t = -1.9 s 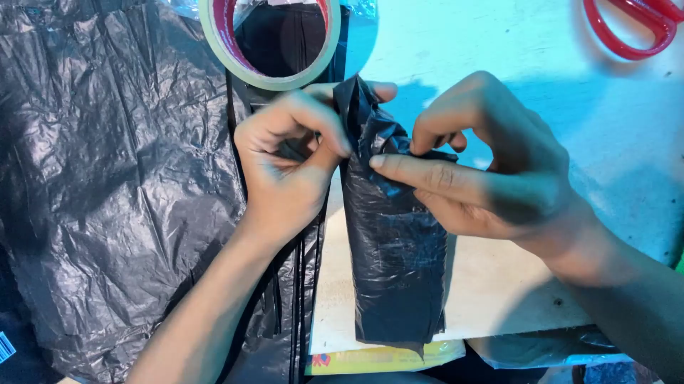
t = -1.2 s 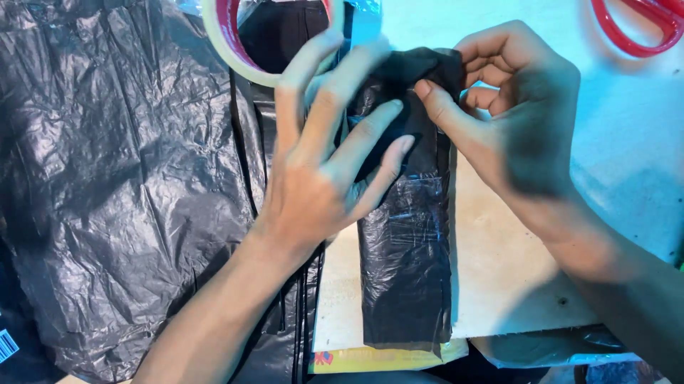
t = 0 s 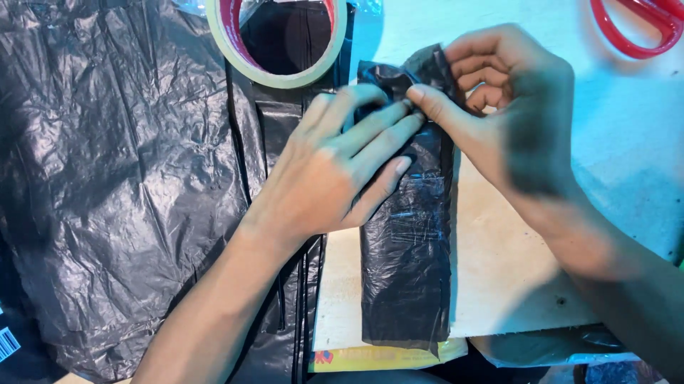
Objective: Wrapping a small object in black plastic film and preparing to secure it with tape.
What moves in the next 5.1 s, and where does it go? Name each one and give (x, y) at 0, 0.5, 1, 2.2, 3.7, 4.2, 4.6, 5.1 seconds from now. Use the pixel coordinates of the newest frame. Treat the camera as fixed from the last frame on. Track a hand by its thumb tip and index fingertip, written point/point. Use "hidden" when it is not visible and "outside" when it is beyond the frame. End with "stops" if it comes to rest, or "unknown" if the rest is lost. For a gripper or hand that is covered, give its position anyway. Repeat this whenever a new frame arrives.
black plastic-wrapped package: (407, 205) (406, 205) (406, 212) (410, 220) (409, 195) (405, 202) (396, 207) (399, 198)
left hand: (405, 158)/(416, 116) (410, 162)/(403, 106) (413, 162)/(384, 106) (411, 152)/(387, 81) (352, 100)/(323, 54) (340, 81)/(354, 32) (326, 80)/(274, 52) (340, 91)/(281, 33)
right hand: (408, 92)/(445, 50) (411, 89)/(437, 56) (394, 113)/(401, 101) (408, 87)/(411, 76) (478, 40)/(434, 47) (404, 80)/(390, 50) (421, 77)/(425, 65) (389, 120)/(397, 74)

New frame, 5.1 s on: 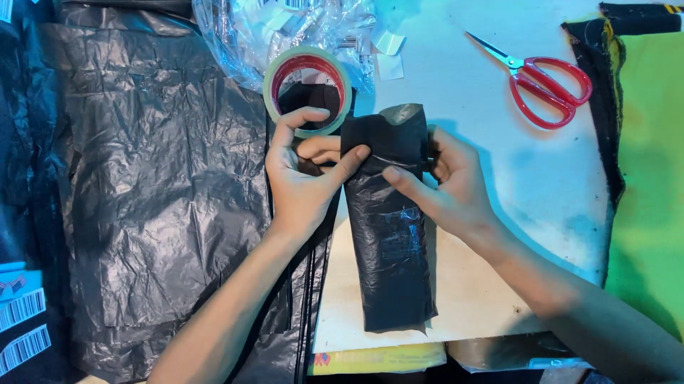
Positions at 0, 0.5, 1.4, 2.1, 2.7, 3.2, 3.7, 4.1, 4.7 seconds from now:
black plastic-wrapped package: (389, 220) (397, 223) (392, 217) (393, 207) (398, 194) (390, 191) (383, 208) (382, 210) (384, 224)
left hand: (356, 151)/(324, 116) (387, 185)/(367, 130) (373, 160)/(366, 119) (381, 168)/(342, 93) (406, 203)/(346, 90) (402, 210)/(351, 98) (366, 156)/(350, 124) (366, 157)/(331, 114) (353, 149)/(325, 113)
right hand: (385, 169)/(390, 145) (419, 146)/(405, 140) (423, 141)/(431, 117) (408, 144)/(411, 148) (441, 121)/(456, 163) (411, 143)/(416, 148) (398, 158)/(412, 182) (384, 186)/(380, 184) (380, 191)/(423, 215)

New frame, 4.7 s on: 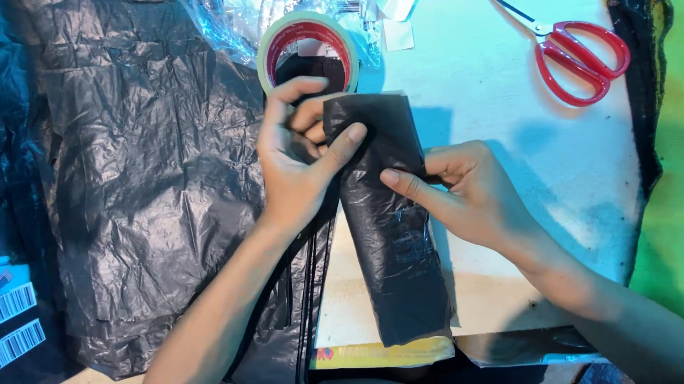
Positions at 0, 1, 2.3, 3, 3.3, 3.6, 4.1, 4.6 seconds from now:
black plastic-wrapped package: (391, 219) (307, 108) (313, 115) (405, 180) (405, 183) (405, 192) (408, 215) (407, 219)
left hand: (356, 133)/(323, 90) (264, 91)/(226, 58) (283, 91)/(277, 84) (408, 195)/(402, 137) (395, 163)/(353, 100) (402, 170)/(401, 123) (411, 196)/(404, 112) (406, 168)/(408, 133)
right hand: (387, 180)/(435, 207) (416, 197)/(398, 110) (396, 177)/(420, 190) (422, 133)/(412, 134) (422, 126)/(406, 126) (438, 108)/(443, 138) (437, 107)/(464, 62) (428, 103)/(444, 88)

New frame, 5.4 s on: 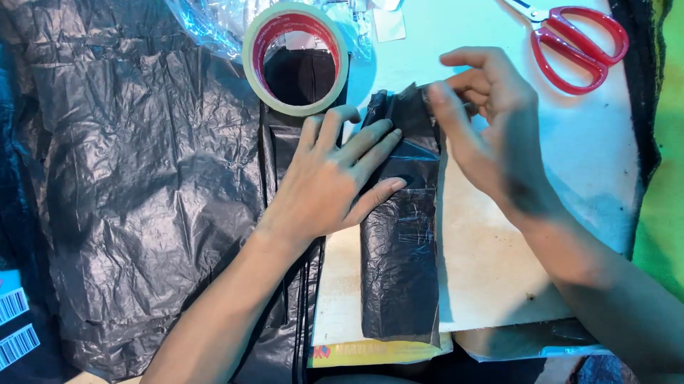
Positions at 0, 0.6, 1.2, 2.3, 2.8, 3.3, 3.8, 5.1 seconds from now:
black plastic-wrapped package: (400, 215) (400, 221) (400, 223) (397, 224) (397, 219) (396, 213) (420, 171) (440, 173)
left hand: (403, 181)/(396, 130) (408, 181)/(391, 120) (407, 181)/(396, 121) (400, 178)/(397, 140) (396, 170)/(388, 147) (395, 172)/(397, 144) (399, 161)/(380, 108) (403, 156)/(376, 105)
right hand: (432, 92)/(442, 62) (404, 120)/(416, 117) (407, 156)/(393, 145) (394, 358)/(387, 183) (363, 311)/(353, 267) (380, 309)/(366, 282) (484, 217)/(474, 164) (486, 240)/(508, 201)

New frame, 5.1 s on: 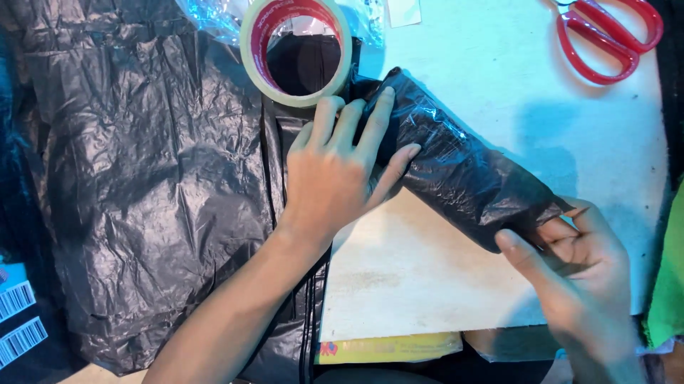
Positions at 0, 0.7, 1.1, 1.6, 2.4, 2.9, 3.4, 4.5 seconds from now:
black plastic-wrapped package: (454, 165) (447, 162) (450, 183) (439, 185) (427, 155) (411, 191) (407, 229) (397, 234)
left hand: (415, 147)/(387, 91) (412, 143)/(390, 88) (417, 154)/(412, 94) (417, 159)/(418, 99) (408, 160)/(370, 100) (401, 177)/(351, 108) (345, 119)/(340, 114) (370, 125)/(330, 78)
right hand: (502, 236)/(527, 195) (507, 225)/(535, 234) (424, 34)/(437, 65) (414, 95)/(463, 137) (429, 63)/(481, 99) (422, 100)/(417, 103) (403, 148)/(417, 149) (383, 165)/(391, 141)

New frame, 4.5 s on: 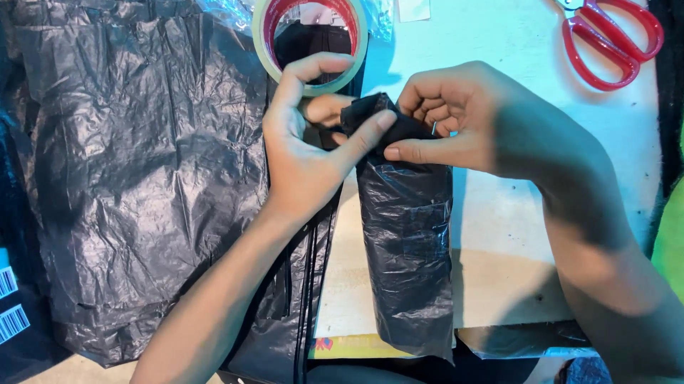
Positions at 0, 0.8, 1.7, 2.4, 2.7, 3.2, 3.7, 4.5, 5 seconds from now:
black plastic-wrapped package: (406, 229) (406, 225) (424, 195) (435, 181) (437, 190) (438, 197) (435, 199) (437, 192) (439, 194)
left hand: (385, 118)/(348, 68) (395, 132)/(359, 75) (442, 173)/(428, 121) (437, 173)/(448, 105) (438, 172)/(429, 118) (435, 181)/(425, 130) (425, 193)/(422, 125) (449, 205)/(441, 120) (449, 201)/(422, 117)
right hand: (393, 160)/(402, 136) (414, 153)/(430, 161) (417, 72)/(421, 70) (420, 45)/(424, 43) (425, 71)/(397, 35) (418, 89)/(419, 90) (434, 100)/(397, 91) (460, 82)/(421, 102) (448, 64)/(434, 45)

